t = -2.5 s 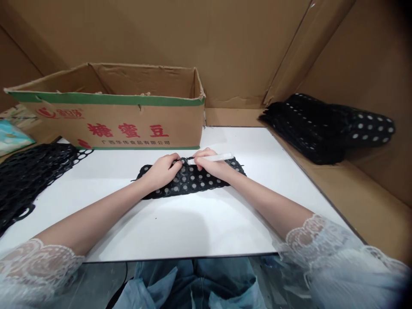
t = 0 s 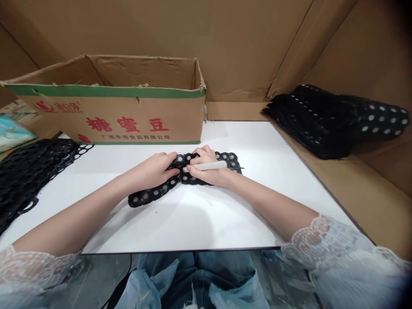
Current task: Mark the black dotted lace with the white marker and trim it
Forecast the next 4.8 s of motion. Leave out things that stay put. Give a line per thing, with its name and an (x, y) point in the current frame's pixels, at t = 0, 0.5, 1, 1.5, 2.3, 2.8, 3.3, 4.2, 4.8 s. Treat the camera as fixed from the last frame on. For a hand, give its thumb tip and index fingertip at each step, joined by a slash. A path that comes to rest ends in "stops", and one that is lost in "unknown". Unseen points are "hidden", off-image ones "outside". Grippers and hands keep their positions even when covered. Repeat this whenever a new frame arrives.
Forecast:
white marker: (209, 166) (215, 153) (217, 154) (202, 168) (214, 160) (206, 173) (211, 163) (201, 155) (200, 155)
left hand: (179, 169)/(172, 168) (181, 170)/(169, 168) (183, 161)/(181, 159) (182, 165)/(178, 167) (179, 167)/(175, 166) (183, 170)/(176, 171) (181, 168)/(175, 165) (182, 178)/(175, 175) (179, 179)/(174, 180)
right hand: (187, 167)/(194, 176) (198, 155)/(205, 166) (199, 155)/(191, 159) (187, 160)/(189, 167) (194, 161)/(203, 173) (187, 168)/(191, 174) (193, 166)/(200, 176) (192, 160)/(196, 159) (193, 159)/(197, 159)

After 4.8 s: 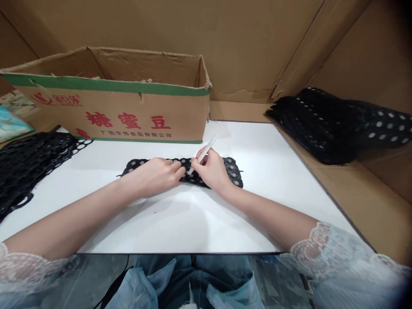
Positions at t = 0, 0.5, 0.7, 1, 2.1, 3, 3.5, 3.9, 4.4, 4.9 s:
white marker: (202, 155) (203, 151) (199, 146) (201, 152) (198, 153) (213, 158) (211, 157) (215, 155) (219, 165) (222, 157)
left hand: (180, 179)/(174, 180) (178, 174)/(173, 176) (183, 175)/(175, 175) (178, 177)/(174, 175) (182, 176)/(172, 178) (188, 181)/(180, 183) (189, 181)/(181, 181) (188, 170)/(189, 158) (190, 165)/(191, 160) (188, 161)/(184, 166)
right hand: (195, 159)/(199, 159) (196, 156)/(198, 156) (193, 160)/(191, 155) (194, 158)/(197, 156) (191, 166)/(193, 163) (205, 165)/(207, 164) (201, 166)/(204, 166) (207, 156)/(210, 158) (203, 160)/(209, 171) (208, 152)/(206, 164)

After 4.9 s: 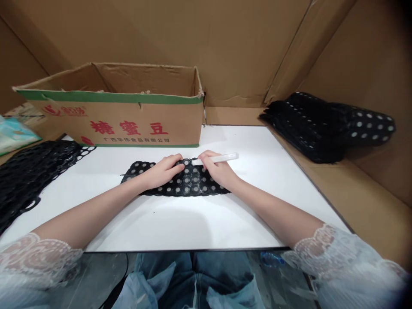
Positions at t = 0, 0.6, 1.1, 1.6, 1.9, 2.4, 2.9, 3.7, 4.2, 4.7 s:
black dotted lace strip: (182, 178) (183, 178) (181, 178) (182, 176) (179, 173) (180, 173) (178, 181) (177, 172) (172, 173) (172, 175)
white marker: (216, 159) (217, 156) (213, 162) (212, 159) (209, 166) (208, 171) (206, 183) (218, 159) stops
left hand: (184, 163)/(181, 168) (183, 165)/(179, 168) (185, 170)/(177, 172) (184, 167)/(177, 167) (185, 179)/(180, 165) (186, 178)/(176, 176) (184, 177)/(172, 184) (178, 161)/(175, 159) (166, 153)/(155, 145) (184, 161)/(184, 164)
right hand: (203, 154)/(201, 166) (200, 158)/(207, 171) (198, 162)/(204, 177) (196, 162)/(203, 177) (194, 169)/(200, 182) (191, 170)/(197, 181) (188, 175)/(192, 179) (202, 155)/(207, 168) (206, 153)/(213, 167) (203, 154)/(207, 167)

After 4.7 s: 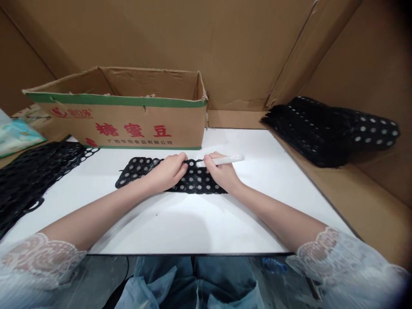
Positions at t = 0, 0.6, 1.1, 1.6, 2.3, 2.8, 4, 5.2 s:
black dotted lace strip: (175, 178) (174, 178) (175, 177) (174, 178) (175, 179) (172, 178) (168, 174) (169, 174)
white marker: (221, 160) (220, 164) (221, 160) (217, 169) (219, 166) (214, 171) (211, 160) (217, 160)
left hand: (187, 164)/(187, 166) (188, 165)/(187, 168) (187, 165)/(186, 168) (189, 169)/(186, 170) (188, 167)/(185, 169) (191, 179)/(187, 177) (190, 186)/(181, 181) (193, 181)/(186, 183)
right hand: (206, 156)/(210, 170) (204, 159)/(208, 175) (204, 158)/(209, 172) (199, 165)/(206, 177) (200, 167)/(208, 181) (196, 172)/(202, 181) (203, 165)/(209, 162) (209, 165)/(214, 164)

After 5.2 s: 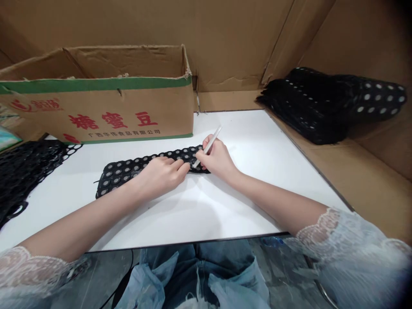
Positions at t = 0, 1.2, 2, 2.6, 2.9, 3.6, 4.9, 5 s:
white marker: (208, 146) (209, 140) (213, 150) (203, 156) (215, 147) (211, 151) (215, 150) (215, 151)
left hand: (184, 171)/(178, 173) (183, 147)/(179, 147) (178, 151)/(182, 146) (182, 150)/(181, 156) (180, 149)/(178, 155) (183, 155)/(180, 158) (189, 166)/(183, 162) (189, 166)/(183, 161)
right hand: (200, 153)/(205, 150) (198, 143)/(205, 145) (194, 144)/(197, 153) (188, 148)/(190, 152) (195, 148)/(199, 158) (190, 151)/(197, 162) (196, 157)/(204, 165) (196, 157)/(205, 165)

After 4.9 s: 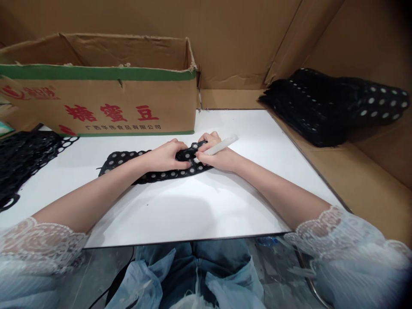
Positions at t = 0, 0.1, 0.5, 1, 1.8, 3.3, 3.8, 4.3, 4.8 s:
white marker: (218, 148) (217, 149) (213, 156) (209, 158) (228, 139) (225, 145) (226, 143) (210, 151) (225, 144)
left hand: (190, 164)/(183, 159) (189, 164)/(184, 158) (185, 160)/(177, 159) (188, 153)/(186, 158) (183, 162)/(179, 147) (191, 149)/(187, 150) (194, 154)/(189, 159) (193, 152)/(182, 160) (194, 164)/(182, 160)
right hand: (198, 154)/(205, 163) (197, 155)/(206, 163) (192, 156)/(201, 164) (191, 146)/(194, 150) (204, 134)/(207, 152) (202, 144)/(215, 155) (203, 142)/(211, 156) (195, 142)/(199, 151) (203, 147)/(210, 159)

